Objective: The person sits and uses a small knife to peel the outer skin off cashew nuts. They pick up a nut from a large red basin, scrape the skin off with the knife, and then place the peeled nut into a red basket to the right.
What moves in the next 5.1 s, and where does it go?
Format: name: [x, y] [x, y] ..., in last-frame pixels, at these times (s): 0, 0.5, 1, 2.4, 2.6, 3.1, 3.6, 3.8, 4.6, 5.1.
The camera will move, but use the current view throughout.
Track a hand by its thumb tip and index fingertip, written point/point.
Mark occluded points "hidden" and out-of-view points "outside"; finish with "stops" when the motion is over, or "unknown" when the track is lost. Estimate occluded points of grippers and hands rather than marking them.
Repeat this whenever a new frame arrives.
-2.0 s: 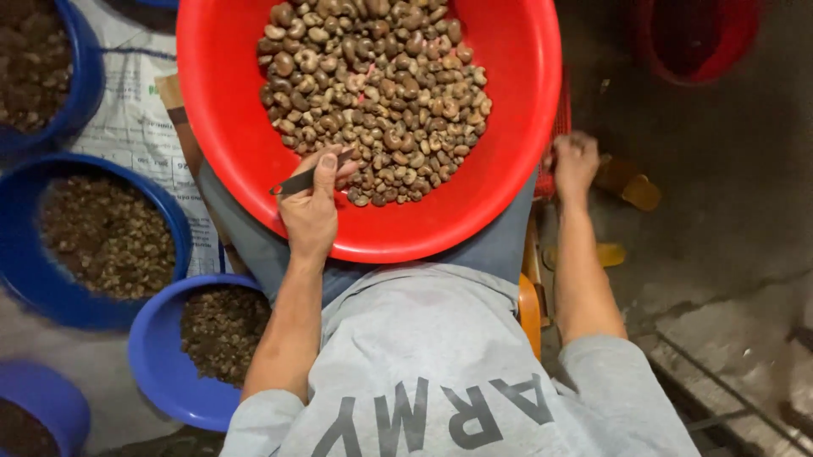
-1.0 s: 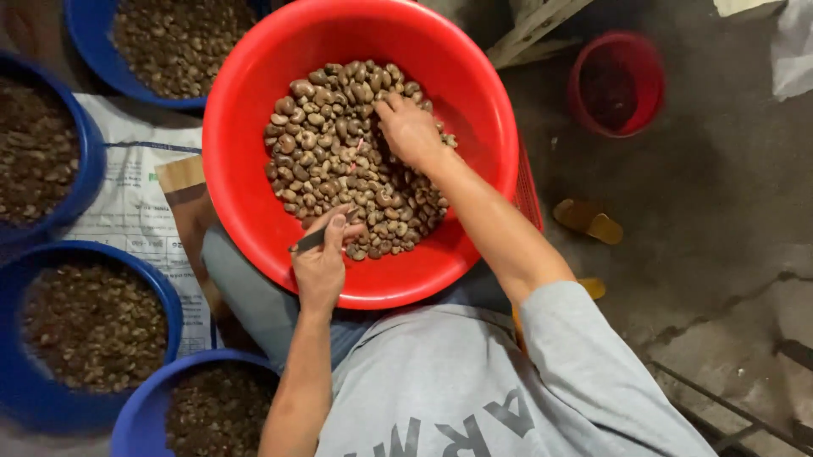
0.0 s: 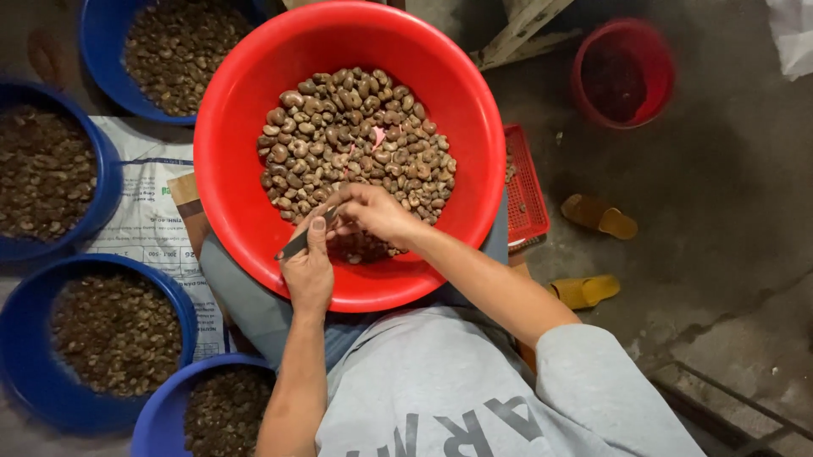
small dark knife: [305, 236] [300, 238] [298, 236] [296, 242] [289, 243] [288, 244] [288, 245] [293, 247] [292, 245] [297, 241]
right hand: [345, 204]/[332, 199] [369, 210]/[364, 196] [350, 216]/[348, 205] [333, 220]/[324, 196] [332, 223]/[323, 198] [329, 230]/[322, 200] [334, 223]/[325, 196] [337, 217]/[327, 192] [336, 219]/[325, 193] [330, 225]/[325, 196]

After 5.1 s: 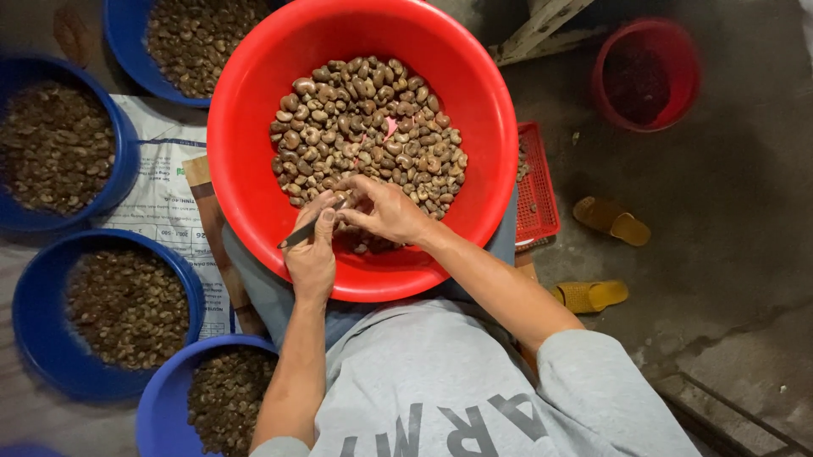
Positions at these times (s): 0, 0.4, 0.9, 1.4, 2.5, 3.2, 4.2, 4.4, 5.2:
cashew nut: [344, 201] [342, 203] [341, 203] [338, 206] [339, 202] [337, 204] [341, 203] [339, 204] [367, 167]
right hand: [341, 214]/[337, 186] [340, 217]/[340, 189] [340, 216]/[338, 187] [338, 219]/[336, 194] [342, 214]/[335, 188] [343, 213]/[334, 187] [347, 213]/[337, 189] [345, 214]/[334, 189] [383, 178]/[373, 154]

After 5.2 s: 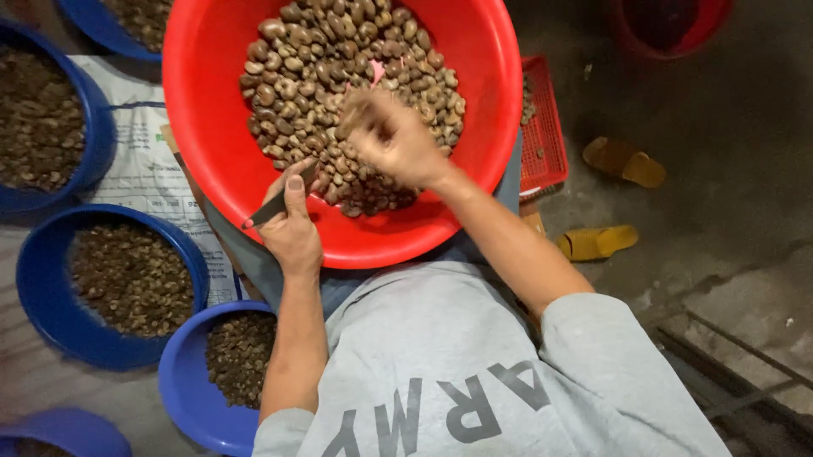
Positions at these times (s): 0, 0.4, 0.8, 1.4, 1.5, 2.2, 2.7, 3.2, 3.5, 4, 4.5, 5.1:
small dark knife: [277, 202] [289, 202] [286, 209] [312, 197] [312, 195] [308, 194] [292, 198] [289, 202] [284, 204] stops
left hand: [298, 180]/[305, 168] [308, 182]/[315, 171] [306, 187]/[314, 177] [334, 182]/[344, 178] [335, 182]/[345, 178] [324, 179]/[333, 170] [306, 178]/[314, 161] [307, 180]/[314, 165] stops
right hand: [366, 136]/[351, 108] [555, 99]/[560, 92] [561, 107]/[580, 88] [412, 121]/[409, 105] [418, 125]/[417, 112] [401, 137]/[406, 124] [341, 175]/[328, 151] [336, 178]/[325, 152] [334, 180]/[324, 154] [333, 184]/[322, 156] stops

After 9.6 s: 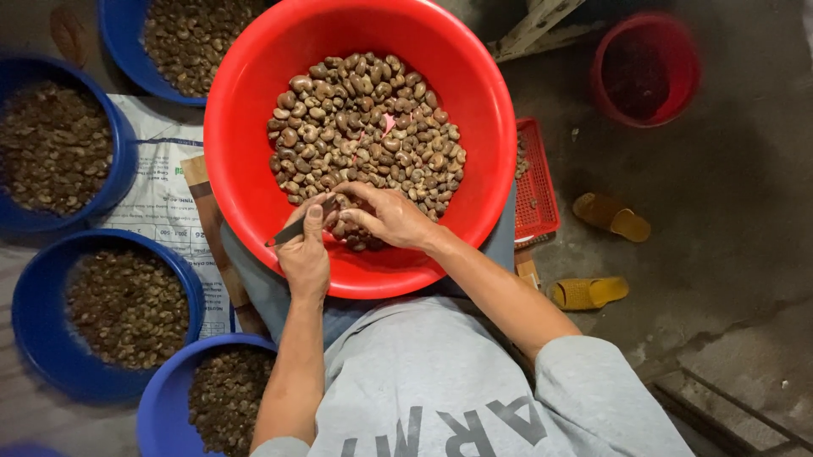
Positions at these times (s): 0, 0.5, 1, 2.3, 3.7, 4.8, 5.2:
right hand: [345, 214]/[337, 189] [343, 212]/[334, 191] [348, 202]/[337, 191] [351, 204]/[340, 187] [570, 107]/[581, 76] unknown

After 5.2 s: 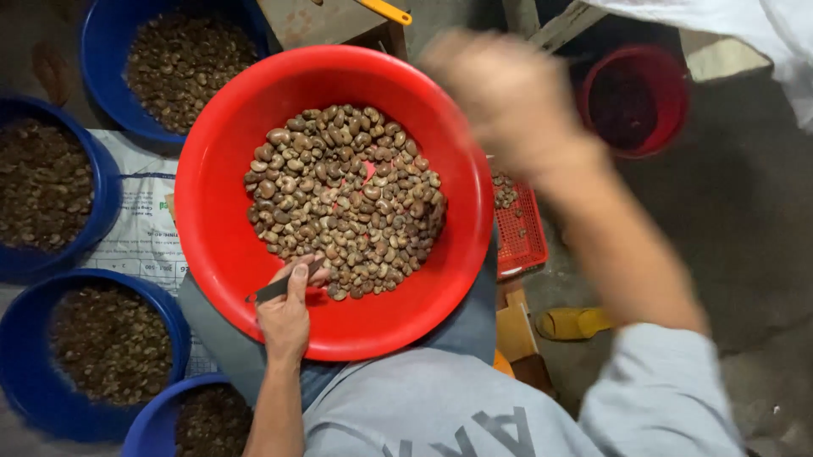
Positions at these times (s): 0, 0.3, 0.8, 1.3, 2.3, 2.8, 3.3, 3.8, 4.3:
cashew nut: hidden hidden hidden hidden [329, 244] [316, 247] [314, 253] stops
right hand: [453, 88]/[435, 57] [354, 239]/[349, 221] [357, 240]/[346, 230] [354, 249]/[347, 236] [338, 264]/[336, 252] [321, 255]/[316, 239] [319, 261]/[313, 241] [321, 264]/[317, 240] [322, 263]/[319, 248]

